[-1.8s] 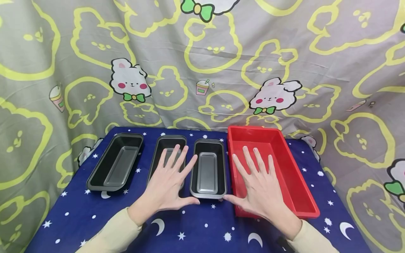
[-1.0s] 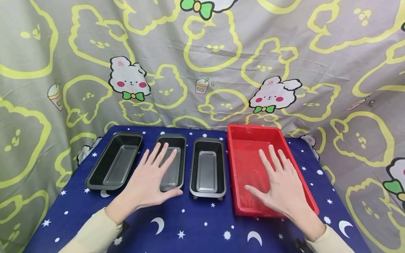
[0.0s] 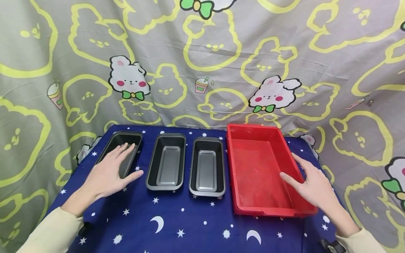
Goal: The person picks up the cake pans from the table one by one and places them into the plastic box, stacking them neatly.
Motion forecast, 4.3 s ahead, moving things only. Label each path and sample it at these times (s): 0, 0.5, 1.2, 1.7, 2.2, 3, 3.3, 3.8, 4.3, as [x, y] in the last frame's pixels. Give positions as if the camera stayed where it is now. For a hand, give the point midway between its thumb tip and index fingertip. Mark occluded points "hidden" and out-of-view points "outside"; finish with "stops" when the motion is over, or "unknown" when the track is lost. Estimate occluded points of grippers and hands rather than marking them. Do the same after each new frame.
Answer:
dark gray loaf pan: [115, 160] [115, 160] [115, 160] [115, 160] [115, 160] [116, 160] [117, 160] [119, 159] [123, 152]
left hand: [137, 159] [115, 154] [93, 157] [91, 164] [94, 164] [94, 169] [95, 170] [99, 169] [102, 163]
right hand: [288, 164] [299, 166] [308, 175] [307, 178] stops

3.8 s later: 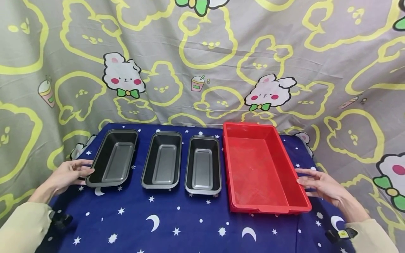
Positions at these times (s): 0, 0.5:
dark gray loaf pan: [113, 158] [117, 151]

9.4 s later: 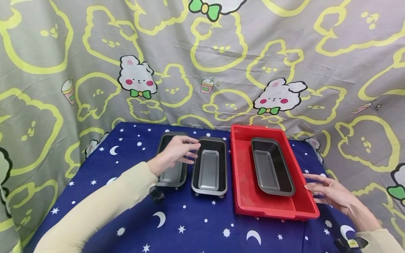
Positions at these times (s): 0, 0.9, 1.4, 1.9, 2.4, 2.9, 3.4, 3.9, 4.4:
dark gray loaf pan: [171, 162] [171, 162] [171, 162] [171, 160] [171, 160] [171, 160] [169, 157] [172, 151] [181, 149]
left hand: [200, 145] [152, 144] [151, 152] [157, 157] [158, 157] [158, 157] [155, 155] [156, 149] [166, 146]

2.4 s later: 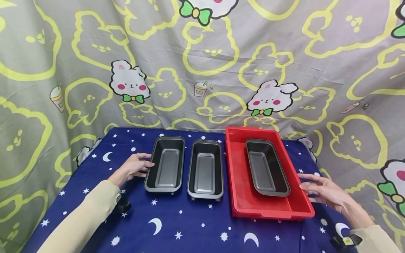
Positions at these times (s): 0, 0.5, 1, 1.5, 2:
dark gray loaf pan: [166, 164] [166, 164] [164, 162] [166, 155] [176, 152]
left hand: [152, 162] [152, 162] [149, 160] [150, 154] [160, 150]

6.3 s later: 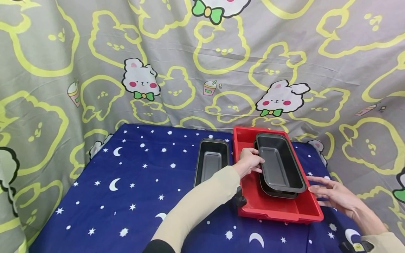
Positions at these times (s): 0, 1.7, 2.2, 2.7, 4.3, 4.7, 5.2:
left hand: [264, 159] [258, 156] [241, 152] [217, 147] [198, 163] stops

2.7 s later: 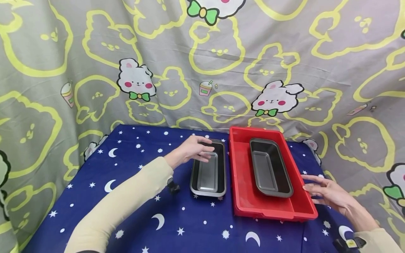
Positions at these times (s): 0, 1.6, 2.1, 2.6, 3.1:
left hand: [213, 147] [195, 163] stops

